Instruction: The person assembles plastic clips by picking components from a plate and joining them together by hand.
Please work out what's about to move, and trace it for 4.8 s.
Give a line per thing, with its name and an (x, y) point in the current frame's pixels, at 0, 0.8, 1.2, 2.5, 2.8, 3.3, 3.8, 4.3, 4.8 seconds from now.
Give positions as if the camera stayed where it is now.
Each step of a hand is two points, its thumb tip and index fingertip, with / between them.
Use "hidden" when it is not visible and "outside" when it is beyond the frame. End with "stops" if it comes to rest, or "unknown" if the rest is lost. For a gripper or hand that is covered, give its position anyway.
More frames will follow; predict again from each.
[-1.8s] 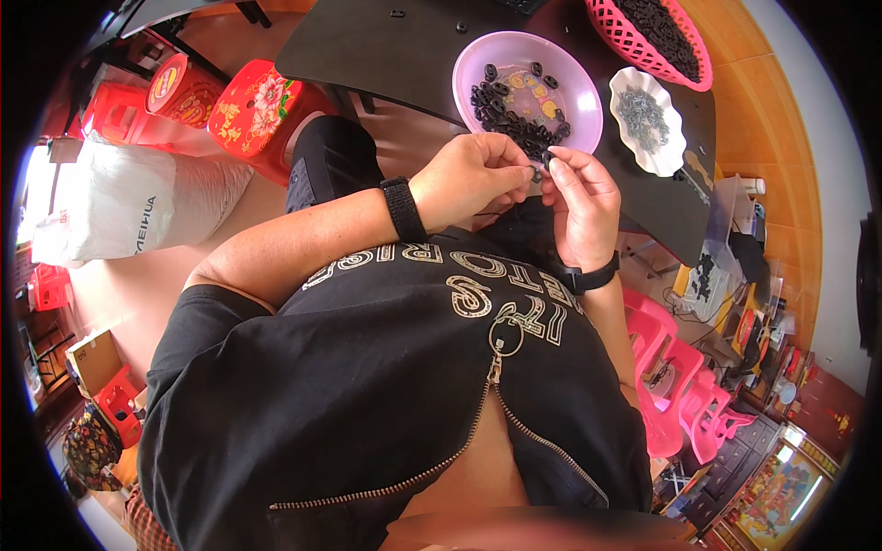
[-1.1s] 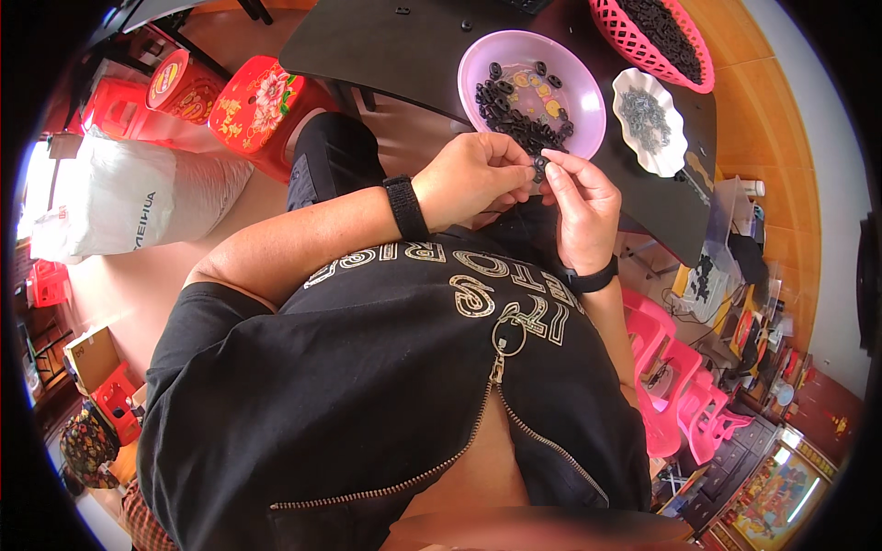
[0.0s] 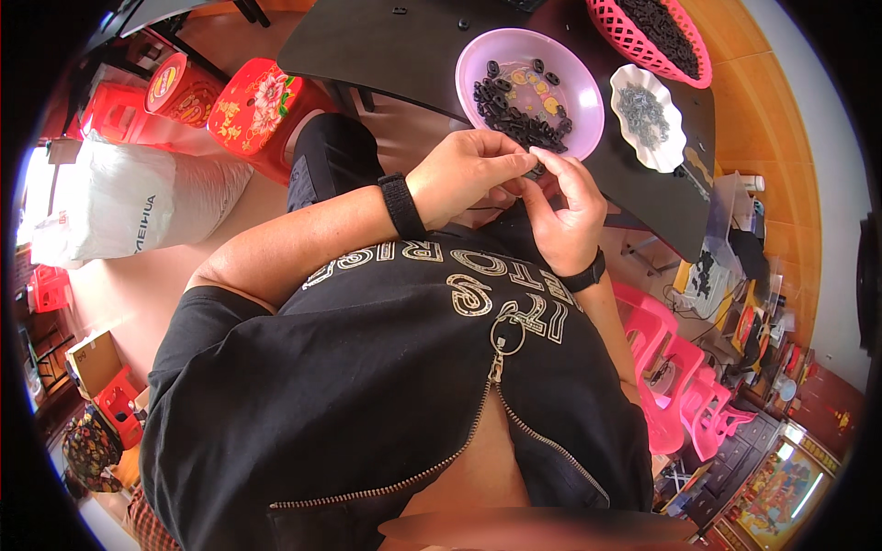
left hand: (524, 159)/(526, 167) (523, 171)/(524, 179) (520, 161)/(522, 171) (502, 177)/(520, 183) (497, 175)/(516, 180) stops
right hand: (523, 180)/(536, 149) (524, 181)/(534, 162) (523, 180)/(535, 154) (576, 114)/(573, 99) (563, 114)/(561, 104) (557, 107)/(550, 102) (541, 124)/(532, 118) (582, 111)/(573, 105) (538, 58)/(537, 55)

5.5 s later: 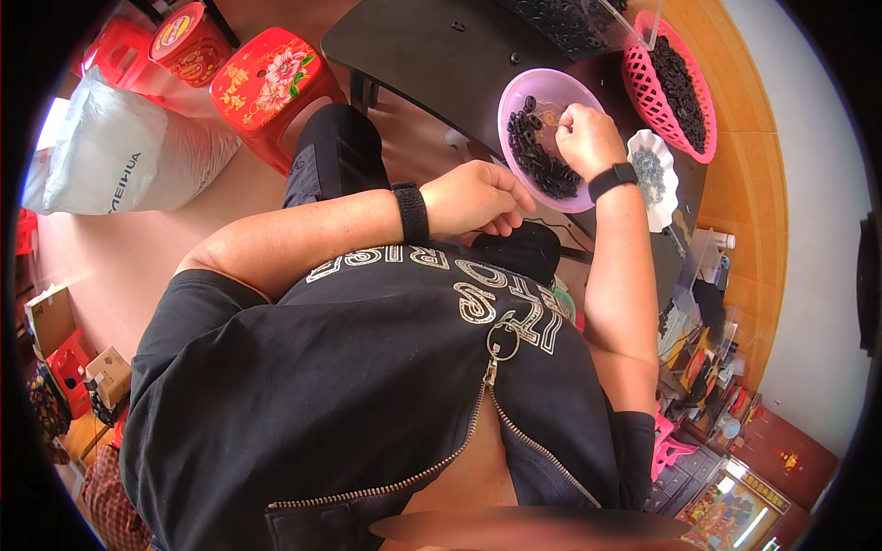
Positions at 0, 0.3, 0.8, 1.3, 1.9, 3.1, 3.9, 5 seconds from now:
small black clip insert: hidden hidden (511, 236) (545, 255) (527, 229) (541, 241) (539, 239) (560, 225)
left hand: (509, 205)/(526, 212) (516, 201)/(533, 203) (527, 226)/(540, 232) (549, 254)/(556, 248) (533, 235)/(536, 229) (539, 243)/(534, 247) (537, 249)/(532, 251) (545, 227)/(543, 227)
right hand: (565, 125)/(567, 122) (556, 190)/(557, 186) (555, 244)/(558, 239) (572, 263)/(568, 254) (559, 247)/(554, 242) (555, 238)/(547, 238) (544, 240)/(540, 247) (564, 235)/(570, 233)

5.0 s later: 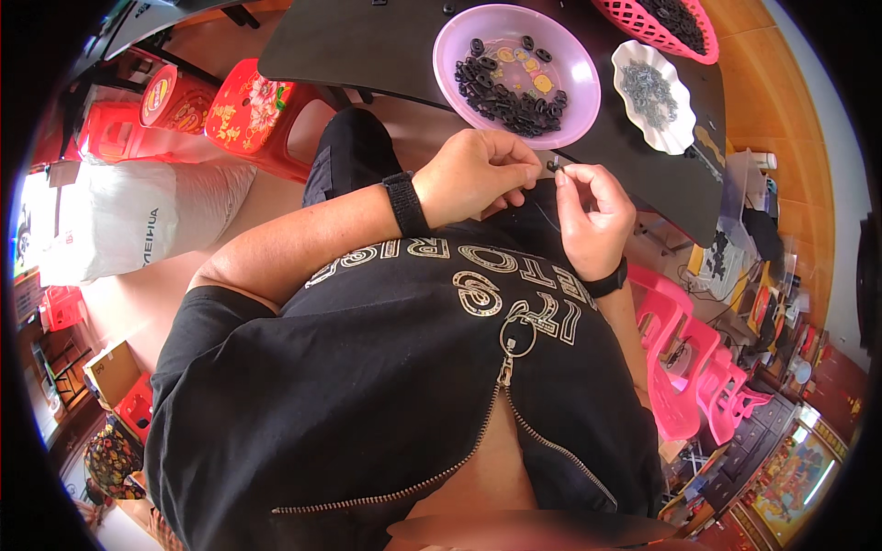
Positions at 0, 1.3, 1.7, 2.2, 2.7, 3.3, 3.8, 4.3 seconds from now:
small black clip insert: (551, 167) (527, 159) (530, 163) (535, 172) (540, 169) (550, 186) (548, 186) (542, 182)
black oval plastic clip shell: hidden hidden (548, 101) (552, 91) (567, 136) (553, 166) (550, 169) (544, 171)
left hand: (533, 173)/(534, 173) (519, 160)/(518, 167) (522, 163)/(520, 174) (524, 171)/(524, 181) (529, 170)/(531, 180) (542, 188)/(535, 195) (540, 188)/(531, 196) (534, 184)/(528, 190)
right hand: (560, 177)/(565, 173) (548, 105)/(555, 95) (550, 106)/(548, 90) (554, 89)/(555, 85) (573, 146)/(576, 129) (564, 169)/(562, 161) (561, 172)/(559, 163) (552, 173)/(548, 161)

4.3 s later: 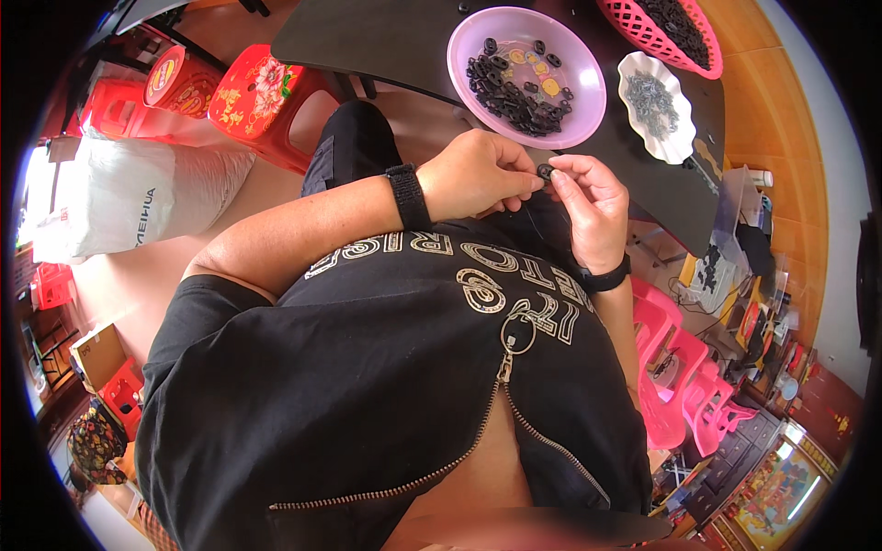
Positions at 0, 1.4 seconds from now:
right hand: (554, 173)/(551, 161) (531, 181)/(543, 149)

